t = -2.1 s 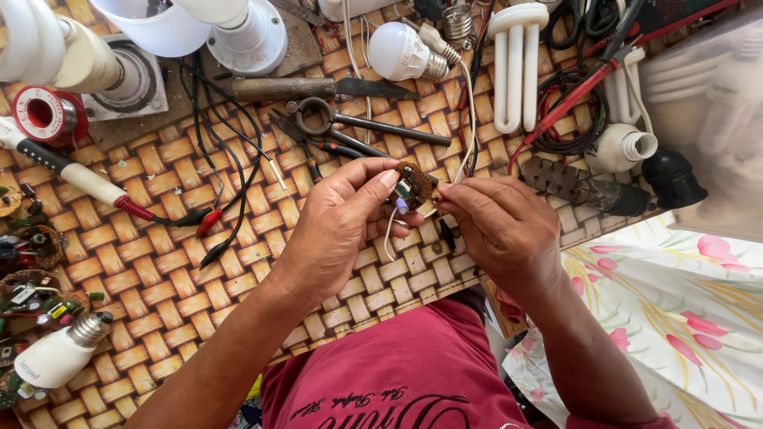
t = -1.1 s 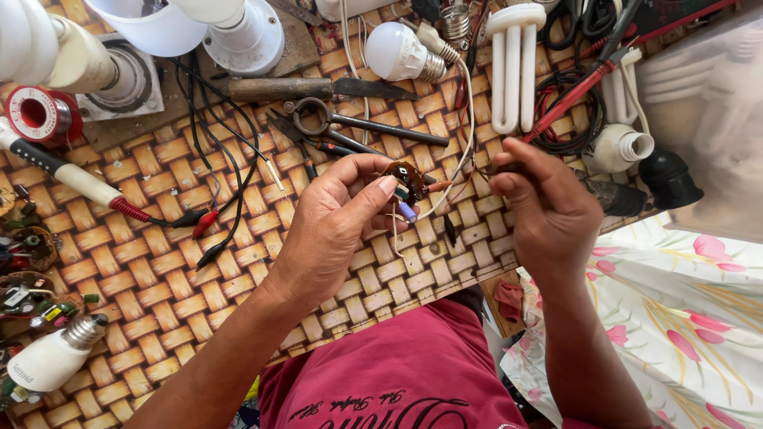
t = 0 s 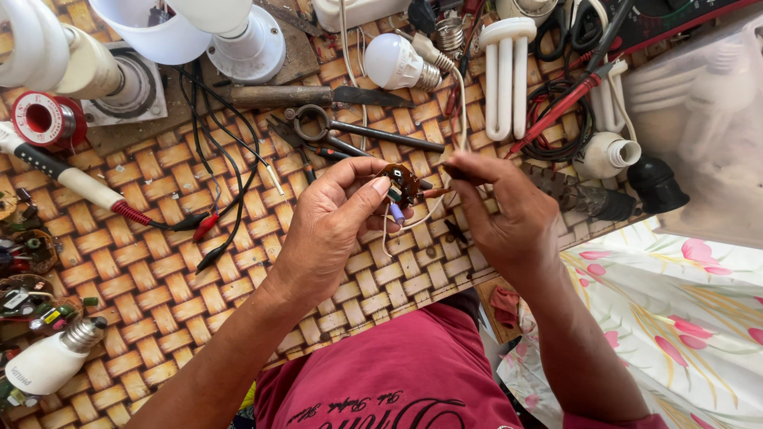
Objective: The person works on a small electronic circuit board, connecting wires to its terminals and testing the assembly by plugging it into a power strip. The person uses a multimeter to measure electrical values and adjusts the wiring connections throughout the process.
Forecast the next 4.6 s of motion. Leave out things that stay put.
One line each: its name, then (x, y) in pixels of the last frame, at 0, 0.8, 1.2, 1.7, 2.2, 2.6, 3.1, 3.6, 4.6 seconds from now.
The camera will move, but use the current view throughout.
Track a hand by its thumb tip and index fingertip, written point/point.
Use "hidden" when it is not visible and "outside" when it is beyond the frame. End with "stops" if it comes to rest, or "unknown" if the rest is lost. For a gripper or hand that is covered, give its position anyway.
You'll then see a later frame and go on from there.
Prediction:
black alligator clip on white wire: (457, 232) (457, 232) (457, 232) (449, 242) (451, 167) (430, 180) (435, 176) (435, 176) (434, 193)
right hand: (461, 177)/(463, 152) (452, 178)/(438, 179) (454, 188)/(439, 182) (459, 232)/(438, 234) (460, 167)/(463, 144) (457, 164)/(433, 163) (447, 185)/(441, 152) (495, 215)/(496, 210) (442, 173)/(428, 168)

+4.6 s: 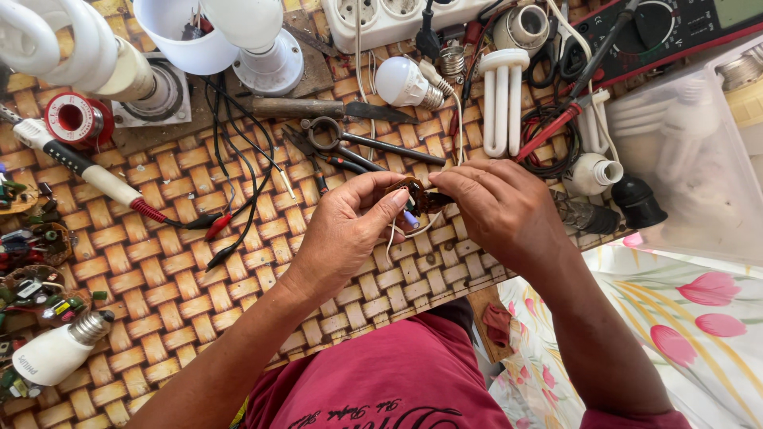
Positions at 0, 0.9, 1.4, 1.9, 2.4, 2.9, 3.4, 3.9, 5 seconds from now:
small round circuit board: (412, 198) (412, 196) (394, 181) (403, 192) (406, 203) (390, 207) stops
left hand: (405, 192)/(410, 178) (406, 195)/(410, 179) (388, 192)/(391, 156) (393, 206)/(395, 171) (381, 209)/(392, 185) (368, 224)/(373, 193) (343, 238)/(356, 214) (353, 250)/(358, 231) (499, 203)/(511, 185)
right hand: (446, 181)/(434, 175) (449, 185)/(430, 179) (478, 205)/(471, 196) (459, 227)/(453, 217) (451, 230)/(451, 220) (440, 231)/(440, 227) (423, 230)/(422, 226) (427, 231)/(426, 227) (566, 182)/(562, 161)

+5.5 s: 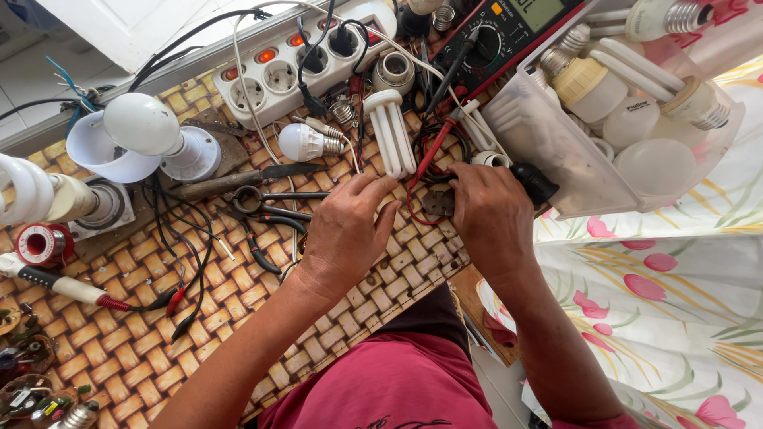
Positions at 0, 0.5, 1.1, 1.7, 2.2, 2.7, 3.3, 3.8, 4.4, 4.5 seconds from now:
left hand: (399, 202)/(397, 186) (396, 187)/(395, 169) (408, 159)/(400, 146) (419, 171)/(404, 150) (410, 210)/(399, 194) (376, 273)/(368, 261) (300, 315)/(296, 309) (236, 345)/(231, 342) (222, 333)/(218, 329) (227, 331)/(223, 327)
right hand: (452, 179)/(452, 166) (449, 157)/(455, 143) (427, 125)/(439, 110) (424, 145)/(438, 125) (419, 233)/(425, 223) (395, 278)/(396, 270) (395, 280)/(394, 278) (347, 259)/(339, 238) (338, 250)/(335, 232) (340, 249)/(338, 233)

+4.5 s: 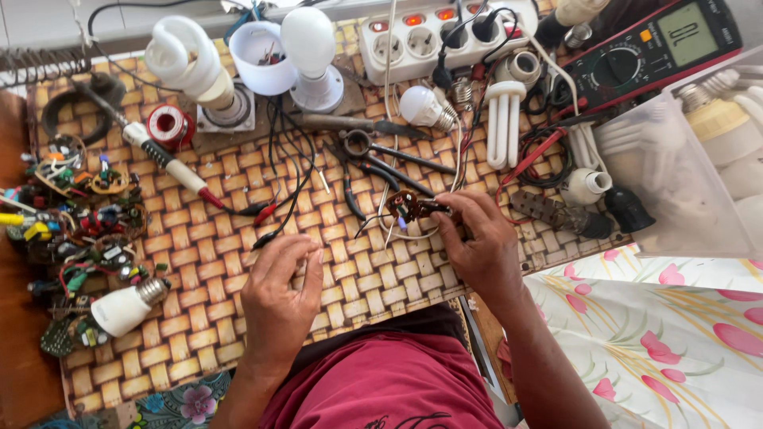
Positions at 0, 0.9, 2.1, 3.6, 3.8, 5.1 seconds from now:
small round circuit board: (404, 206) (405, 207) (406, 207) (422, 211) (393, 213) (368, 194)
red alligator clip lead: hidden hidden hidden (450, 202) (418, 202) hidden
black alligator clip on white wire: (435, 207) (436, 206) (438, 205) (449, 210) (423, 211) (394, 192)
black alligator clip on black wire: (266, 240) (266, 240) (266, 240) (266, 240) (269, 241) (289, 249)
black-handled cutting pliers: (342, 156) (342, 156) (342, 156) (357, 151) stops
left hand: (318, 252)/(316, 247) (331, 245)/(327, 237) (352, 223)/(349, 213) (399, 178)/(394, 171) (365, 169)/(378, 164) (296, 251)/(294, 241)
right hand: (438, 212)/(442, 196) (434, 211)/(439, 193) (437, 208)/(441, 193) (451, 204)/(453, 201) (422, 202)/(424, 197) (393, 196)/(394, 175)

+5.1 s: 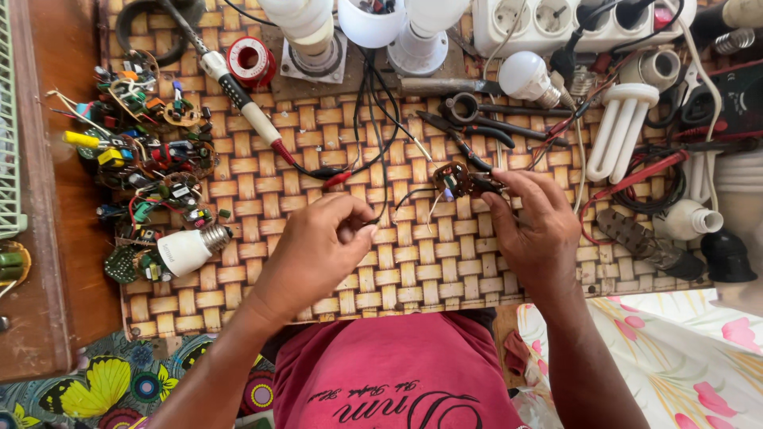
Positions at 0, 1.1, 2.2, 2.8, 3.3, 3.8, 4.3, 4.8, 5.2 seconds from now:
small round circuit board: (453, 180) (445, 192) (442, 195) (443, 196) (447, 191) (450, 187) (458, 185) stops
black alligator clip on black wire: (361, 223) (366, 184) (378, 184) stops
left hand: (368, 226)/(367, 216) (365, 181)/(363, 167) (372, 177)/(369, 167) (374, 175)/(372, 164) (313, 182)/(317, 171) (306, 195)/(306, 181) (293, 182)/(299, 169) (298, 181)/(298, 170) (319, 172)/(319, 163)
right hand: (486, 191)/(497, 170) (405, 181)/(408, 180) (397, 172)/(402, 173) (399, 172)/(402, 173) (415, 175)/(416, 168) (417, 203)/(412, 203) (425, 180)/(421, 175) stops

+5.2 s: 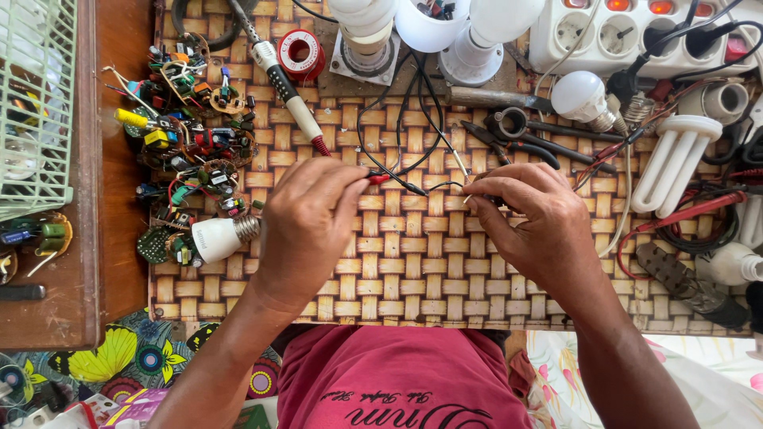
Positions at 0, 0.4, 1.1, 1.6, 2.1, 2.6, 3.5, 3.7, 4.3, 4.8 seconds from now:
small round circuit board: (498, 203) (508, 207) (514, 184) (503, 182) (503, 182) (503, 182) (503, 182) (503, 182) (511, 176) (519, 171)
black wire with white tip: (459, 162) (477, 166) (450, 148) (467, 141) (518, 109) (536, 97) (505, 117) (475, 125) (455, 143) (455, 147)
black power plug: (624, 83) (624, 83) (624, 83) (624, 83) (656, 65) (643, 25) (625, 30) (619, 31) stops
left hand: (363, 175)/(364, 167) (460, 171)/(457, 178) (452, 145)/(450, 144) (462, 145)/(464, 141) (515, 112)/(517, 104) (532, 99)/(527, 93) (498, 116)/(499, 110) (471, 133)/(470, 122) (455, 144)/(451, 135) (452, 149)/(448, 138)
right hand: (470, 200)/(466, 193) (477, 202)/(471, 197) (475, 177)/(473, 164) (529, 172)/(529, 156) (628, 62)/(652, 54) (654, 2)/(669, 10) (625, 27)/(637, 32) (602, 96)/(597, 104) (455, 193)/(462, 194) (476, 152)/(479, 152)

